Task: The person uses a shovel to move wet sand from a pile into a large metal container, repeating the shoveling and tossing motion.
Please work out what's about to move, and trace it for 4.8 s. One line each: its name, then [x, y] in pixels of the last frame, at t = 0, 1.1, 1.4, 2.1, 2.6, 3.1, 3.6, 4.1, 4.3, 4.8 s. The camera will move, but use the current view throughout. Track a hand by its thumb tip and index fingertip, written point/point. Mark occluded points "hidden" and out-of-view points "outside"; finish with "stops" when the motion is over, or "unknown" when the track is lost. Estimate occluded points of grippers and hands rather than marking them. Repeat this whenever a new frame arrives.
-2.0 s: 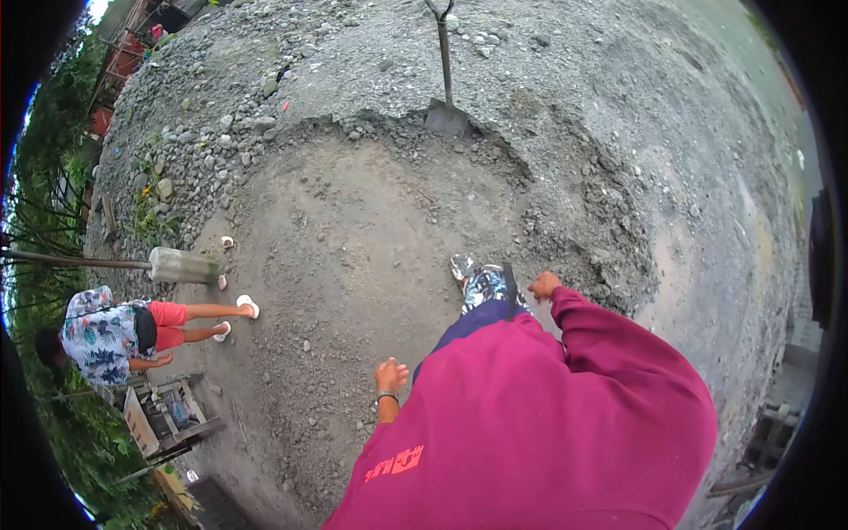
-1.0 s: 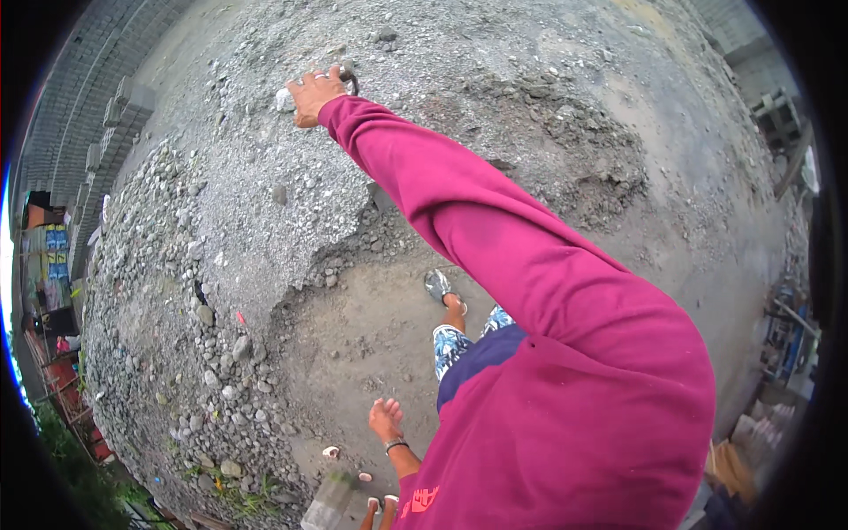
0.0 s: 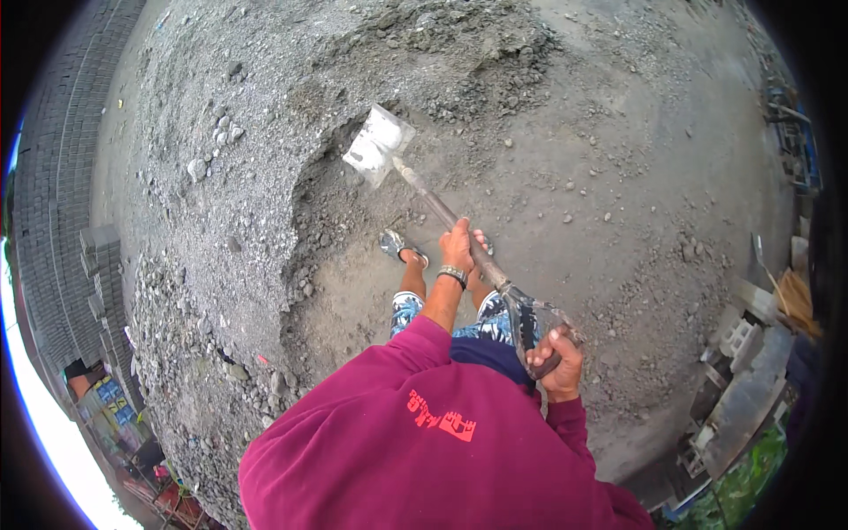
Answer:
metal shovel with D-handle: [444, 215] [452, 131] [435, 146] [432, 124] [419, 104] [416, 90] [402, 94] [399, 132] [404, 143] [411, 172]
left hand: [462, 216]/[466, 223] [477, 128]/[479, 133] [468, 139]/[469, 146] [463, 111]/[463, 117] [446, 98]/[447, 104] [446, 68]/[447, 71] [433, 94]/[432, 96] [427, 107]/[422, 119] [420, 102]/[416, 106] [451, 138]/[449, 140]
right hand: [546, 336]/[548, 337] [585, 123]/[580, 129] [557, 166]/[547, 172] [541, 119]/[538, 127] [503, 86]/[499, 94] [503, 66]/[495, 75] [466, 101]/[461, 108] [459, 183]/[458, 187] [461, 193]/[460, 197] [483, 259]/[481, 263]

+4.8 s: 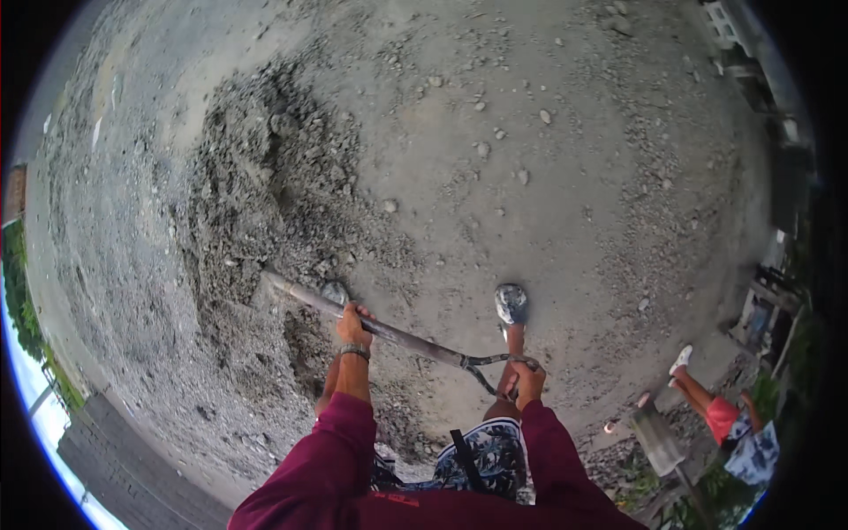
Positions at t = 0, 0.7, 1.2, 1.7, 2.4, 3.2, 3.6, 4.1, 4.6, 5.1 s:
metal shovel with D-handle: [379, 329] [670, 271] [459, 392] [374, 401] [335, 427] [271, 489] [356, 473] [303, 415] [270, 404] [260, 381]
left hand: [357, 300]/[359, 304] [675, 296]/[655, 286] [472, 359]/[470, 354] [403, 346]/[405, 348] [377, 368]/[381, 369] [313, 443]/[308, 432] [359, 413]/[364, 412] [357, 343]/[363, 343] [324, 339]/[330, 335] [306, 312]/[308, 309]
right hand: [519, 361]/[521, 366] [641, 452]/[636, 459] [665, 391]/[664, 406] [523, 443]/[538, 460] [487, 504]/[497, 512] outside outside [441, 529]/outside [351, 511]/outside [328, 441]/[350, 472]

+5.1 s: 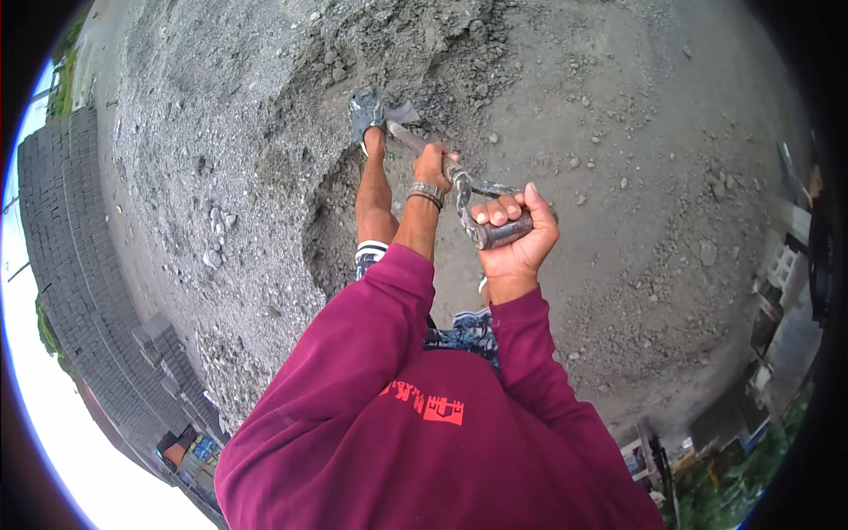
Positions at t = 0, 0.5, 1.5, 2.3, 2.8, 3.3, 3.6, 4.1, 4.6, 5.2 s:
metal shovel with D-handle: [419, 146] [410, 117] [403, 149] [503, 250] [647, 328] [509, 310] [479, 287] [486, 291] [484, 248] [481, 242]
left hand: [446, 142]/[446, 142] [434, 133]/[434, 135] [418, 150]/[413, 158] [510, 218]/[508, 223] [641, 339]/[637, 325] [523, 312]/[519, 310] [494, 290]/[492, 290] [500, 293]/[501, 296] [496, 249]/[497, 251] [494, 246]/[494, 248]
right hand: [542, 181]/[534, 201] [483, 170]/[479, 184] [449, 251]/[450, 252] [520, 354]/[517, 357] [526, 408]/[521, 409] [565, 431]/[559, 437] [542, 356]/[539, 365] [549, 346]/[541, 346] [546, 299]/[546, 307] [538, 296]/[541, 304]

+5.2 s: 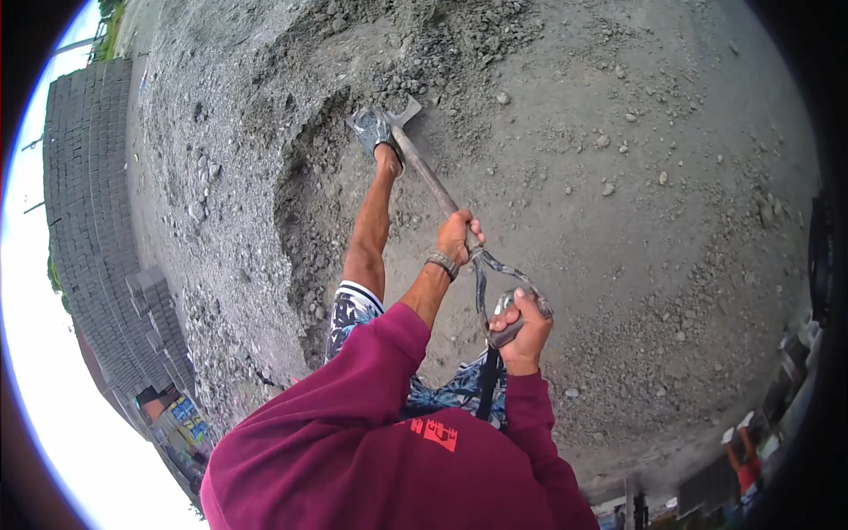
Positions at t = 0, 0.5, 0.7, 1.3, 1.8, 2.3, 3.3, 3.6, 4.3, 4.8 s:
metal shovel with D-handle: [445, 201] [447, 197] [449, 193] [417, 175] [381, 134] [597, 306] [438, 267] [432, 264] [406, 147] [429, 149]
left hand: [471, 217]/[471, 219] [476, 221]/[477, 225] [481, 212]/[484, 219] [432, 174]/[432, 179] [402, 141]/[402, 146] [602, 332]/[593, 325] [450, 264]/[447, 265] [453, 289]/[450, 290] [426, 163]/[425, 165] [430, 150]/[430, 163]
right hand: [521, 291]/[524, 304] [530, 289]/[533, 298] [538, 286]/[540, 294] [518, 310]/[514, 315] [483, 298]/[482, 302] [496, 440]/[490, 441] [489, 365]/[482, 366] [488, 389]/[482, 390] [445, 251]/[449, 265] [487, 272]/[486, 275]

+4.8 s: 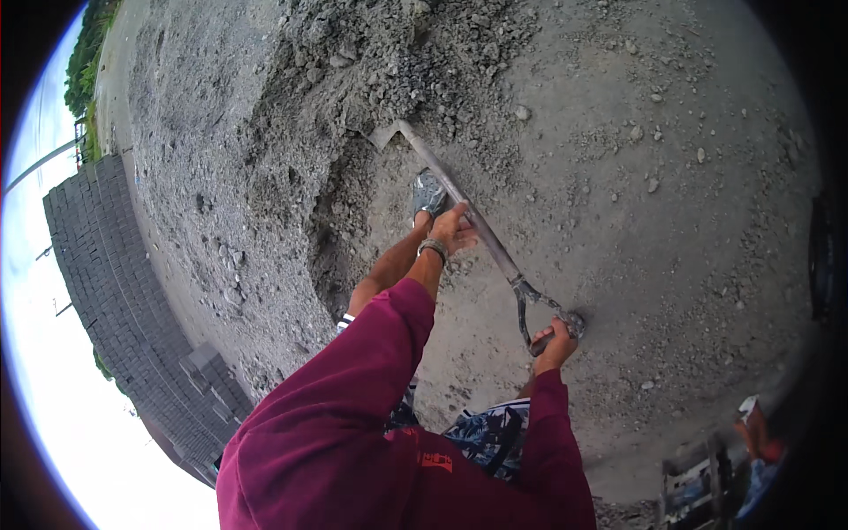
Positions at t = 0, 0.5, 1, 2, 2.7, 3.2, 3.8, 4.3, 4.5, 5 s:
metal shovel with D-handle: [460, 199] [440, 211] [626, 292] [522, 286] [521, 279] [509, 283] [399, 186] [428, 191] [439, 204] [545, 225]
left hand: [460, 197]/[462, 207] [442, 186]/[442, 189] [638, 318]/[628, 310] [532, 284]/[530, 287] [532, 296]/[532, 302] [509, 275]/[511, 281] [411, 185]/[414, 193] [433, 162]/[435, 169] [441, 171]/[441, 177] [563, 244]/[553, 246]
right hand: [555, 317]/[555, 320] [560, 351]/[558, 354] [574, 453]/[568, 459] [582, 398]/[581, 408] [579, 403]/[577, 418] [567, 396]/[568, 408] [424, 331]/[437, 345] [508, 338]/[510, 342] [523, 350]/[524, 354] [560, 426]/[555, 433]

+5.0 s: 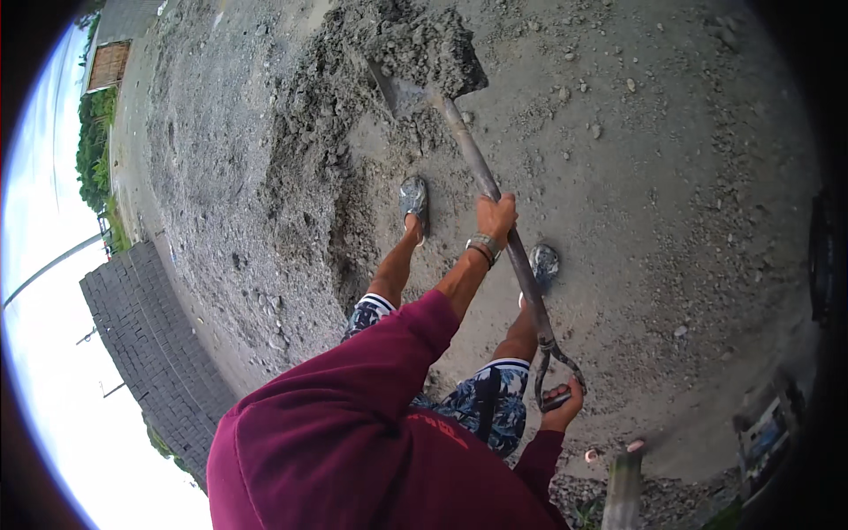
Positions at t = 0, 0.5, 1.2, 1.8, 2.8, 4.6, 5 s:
metal shovel with D-handle: [488, 187] [590, 261] [445, 209] [413, 161] [457, 151] [537, 246] [499, 181]
left hand: [507, 196]/[502, 202] [610, 288]/[604, 290] [469, 223]/[469, 227] [441, 187]/[440, 191] [453, 142]/[456, 153] [543, 259]/[544, 265] [516, 200]/[519, 207]
right hand: [574, 376]/[570, 385] [626, 463]/[620, 463] [512, 306]/[516, 310] [464, 247]/[469, 259] [567, 234]/[567, 239] [607, 427]/[604, 433] [563, 279]/[562, 288]

